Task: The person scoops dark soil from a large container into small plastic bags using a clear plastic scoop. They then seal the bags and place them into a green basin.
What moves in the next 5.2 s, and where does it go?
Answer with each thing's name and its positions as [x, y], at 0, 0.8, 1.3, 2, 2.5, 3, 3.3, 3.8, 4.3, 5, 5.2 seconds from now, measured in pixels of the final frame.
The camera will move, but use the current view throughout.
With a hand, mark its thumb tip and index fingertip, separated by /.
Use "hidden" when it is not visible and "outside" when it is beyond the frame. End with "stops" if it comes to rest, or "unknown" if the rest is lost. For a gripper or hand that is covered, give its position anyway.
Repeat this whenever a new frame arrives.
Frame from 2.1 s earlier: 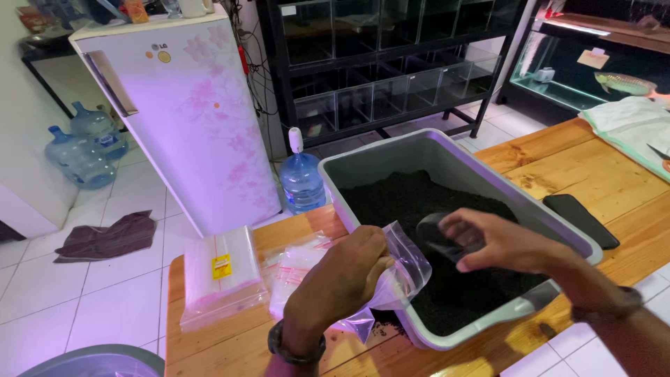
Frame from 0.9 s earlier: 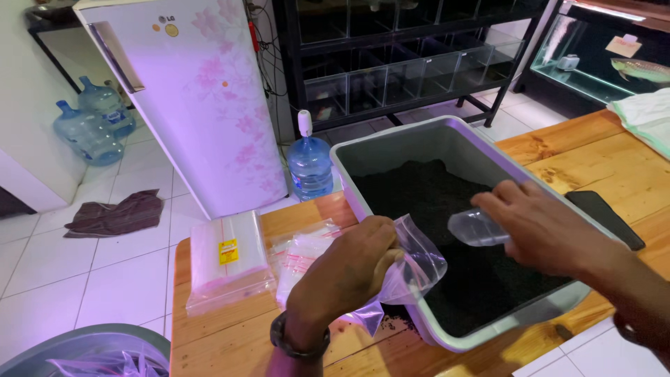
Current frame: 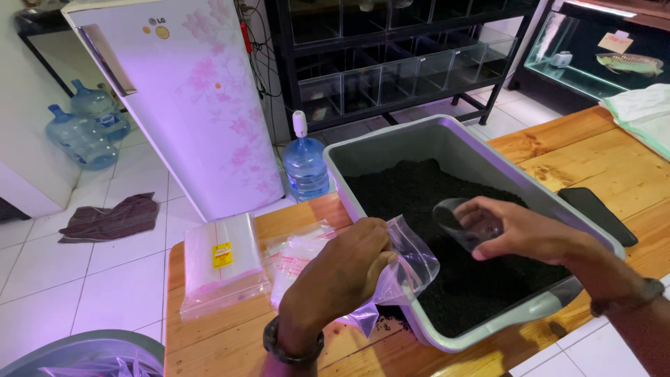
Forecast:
clear plastic bottle scoop: [467, 222] [419, 231] [474, 237] [458, 234] [457, 221] [430, 228] [486, 241] [456, 276] [486, 237] [420, 231] [436, 227]
right hand: [475, 258]/[454, 220] [455, 230]/[415, 226] [505, 240]/[472, 225] [477, 267]/[446, 230] [480, 251]/[457, 207] [457, 248]/[411, 203] [531, 238]/[475, 220] [485, 288]/[447, 276] [498, 273]/[472, 229] [446, 252]/[396, 213] [458, 250]/[424, 204]

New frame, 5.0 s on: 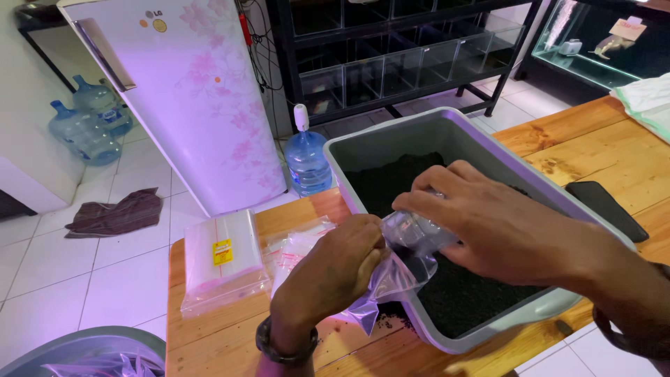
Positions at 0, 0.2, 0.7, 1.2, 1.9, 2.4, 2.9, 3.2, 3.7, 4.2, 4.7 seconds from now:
clear plastic bottle scoop: [421, 228] [437, 225] [450, 277] [451, 273] [462, 224] [426, 223] [457, 268] [456, 267] [490, 231] [413, 229] [471, 221]
right hand: [448, 250]/[397, 210] [460, 248]/[425, 200] [478, 275]/[449, 268] [469, 293]/[435, 265] [477, 256]/[456, 201] [469, 222]/[411, 197] [476, 261]/[451, 257] [479, 279]/[446, 261] [496, 270]/[470, 220] [449, 232]/[408, 221] [507, 236]/[475, 196]

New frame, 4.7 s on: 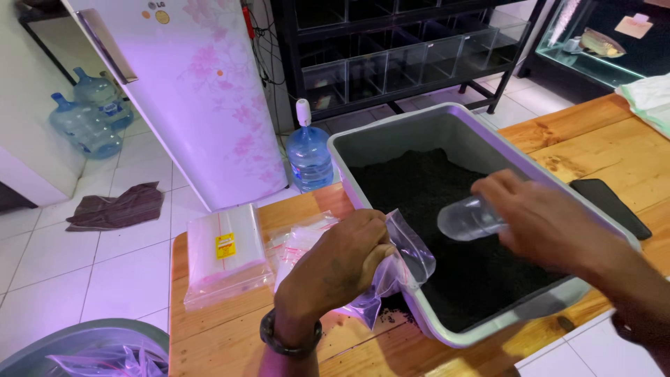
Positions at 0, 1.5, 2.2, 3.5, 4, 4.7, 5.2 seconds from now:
clear plastic bottle scoop: [473, 218] [427, 231] [462, 235] [494, 227] [408, 222] [457, 275] [453, 280]
right hand: [509, 233]/[478, 193] [469, 247]/[416, 210] [498, 238]/[467, 223] [507, 265]/[489, 213] [444, 222]/[410, 218] [473, 265]/[450, 261] [477, 294]/[437, 271]

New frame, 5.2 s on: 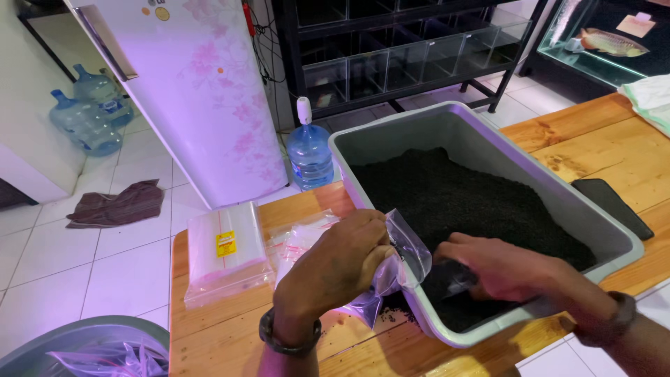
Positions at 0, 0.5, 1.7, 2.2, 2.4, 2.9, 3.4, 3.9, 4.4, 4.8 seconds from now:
clear plastic bottle scoop: [453, 280] [503, 228] [501, 244] [458, 285] [463, 280] [514, 222] [429, 229] [428, 218] [466, 263] [466, 263]
clear zip bag with soil: [390, 269] [390, 269] [391, 268] [391, 269] [391, 270] [389, 269] [387, 271] [385, 269] [387, 270] [375, 272]
left hand: [390, 245]/[380, 255] [388, 245]/[378, 255] [389, 246]/[380, 253] [389, 246]/[379, 255] [388, 246]/[379, 254] [387, 246]/[379, 256] [386, 246]/[381, 253] [379, 247]/[374, 251] [383, 250]/[376, 252] [402, 218]/[382, 207]
right hand: [478, 293]/[438, 270] [507, 268]/[488, 215] [527, 241]/[500, 227] [490, 272]/[453, 274] [496, 288]/[456, 273] [517, 261]/[498, 208] [457, 244]/[421, 209] [471, 237]/[428, 194] [466, 273]/[475, 223] [393, 292]/[400, 266]

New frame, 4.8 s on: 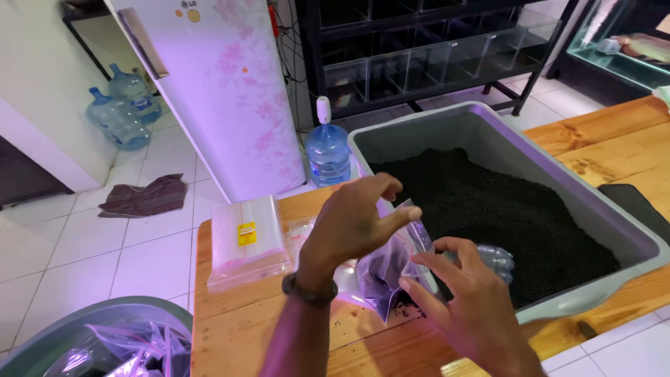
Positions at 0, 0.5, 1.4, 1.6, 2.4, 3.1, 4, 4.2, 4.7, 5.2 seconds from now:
clear zip bag with soil: [389, 264] [390, 267] [349, 284] [313, 304] [319, 300] [311, 306] [307, 320] [304, 325] [299, 330] [301, 322]
left hand: [417, 211]/[398, 201] [428, 209]/[406, 218] [293, 248]/[294, 253] [256, 278]/[260, 281] [310, 366]/[299, 306] [284, 325]/[289, 292] [290, 292]/[285, 287] [297, 291]/[294, 284] [294, 294]/[292, 282] [228, 294]/[217, 280]
right hand: [406, 284]/[414, 259] [395, 277]/[410, 274] [413, 244]/[402, 237] [373, 265]/[362, 259] [318, 355]/[319, 282] [330, 310]/[324, 277] [333, 277]/[334, 268] [323, 284]/[323, 273] [311, 284]/[303, 282] [321, 276]/[314, 270]

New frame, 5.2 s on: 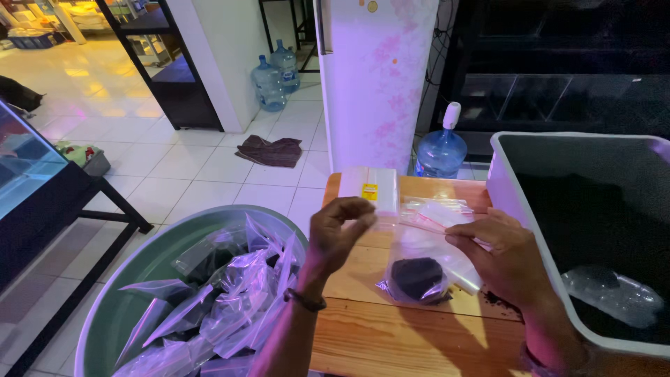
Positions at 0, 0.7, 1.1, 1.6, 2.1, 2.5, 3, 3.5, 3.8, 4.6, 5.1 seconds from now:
clear zip bag with soil: [424, 264] [428, 267] [427, 266] [423, 271] [422, 252] [361, 220] [234, 223] [202, 236] [210, 260] [213, 262] [220, 267]
left hand: [375, 218]/[370, 204] [426, 231]/[419, 217] [422, 241]/[411, 212] [395, 249]/[398, 250] [390, 238]/[393, 248] [316, 220]/[318, 231] [196, 229]/[205, 242] [184, 257]/[184, 278] [206, 280]/[206, 293] [207, 286]/[212, 294] [211, 290]/[213, 302]
right hand: [451, 236]/[447, 229] [489, 245]/[488, 235] [464, 258]/[477, 231] [470, 255]/[460, 253] [474, 226]/[463, 246] [411, 189]/[409, 207] [264, 186]/[266, 204] [214, 203]/[219, 213] [222, 237]/[228, 245] [224, 235]/[228, 244] [229, 248]/[237, 256]

